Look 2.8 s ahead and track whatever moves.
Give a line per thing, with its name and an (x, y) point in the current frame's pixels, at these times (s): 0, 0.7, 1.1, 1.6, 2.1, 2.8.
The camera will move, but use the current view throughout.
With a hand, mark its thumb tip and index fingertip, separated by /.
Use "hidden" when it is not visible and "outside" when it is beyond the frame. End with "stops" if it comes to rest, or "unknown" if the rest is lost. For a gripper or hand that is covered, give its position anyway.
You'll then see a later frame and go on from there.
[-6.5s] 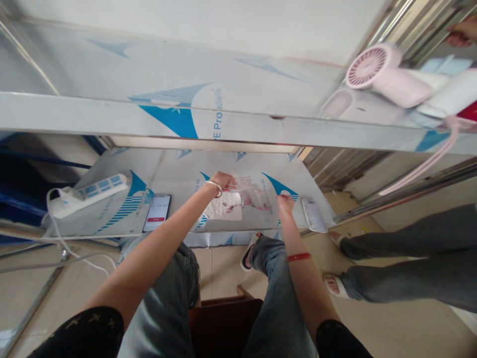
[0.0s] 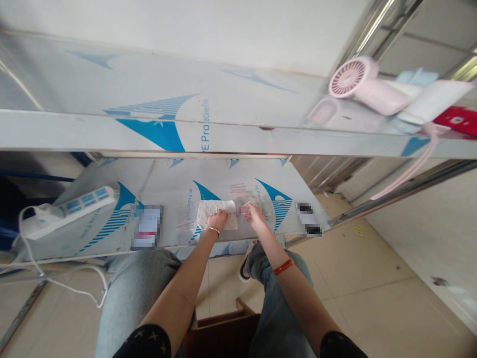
string of pink and red beads: (238, 210) (234, 214) (242, 208) (220, 218) stops
left hand: (227, 215)/(225, 217) (233, 217)/(230, 212) (237, 210)/(239, 207) (222, 197)/(224, 194) (224, 194)/(224, 192) (220, 193)/(221, 192)
right hand: (244, 204)/(245, 207) (236, 206)/(236, 208) (248, 202)/(244, 203) (298, 226)/(304, 216) (303, 228)/(308, 219) (299, 224)/(302, 218)

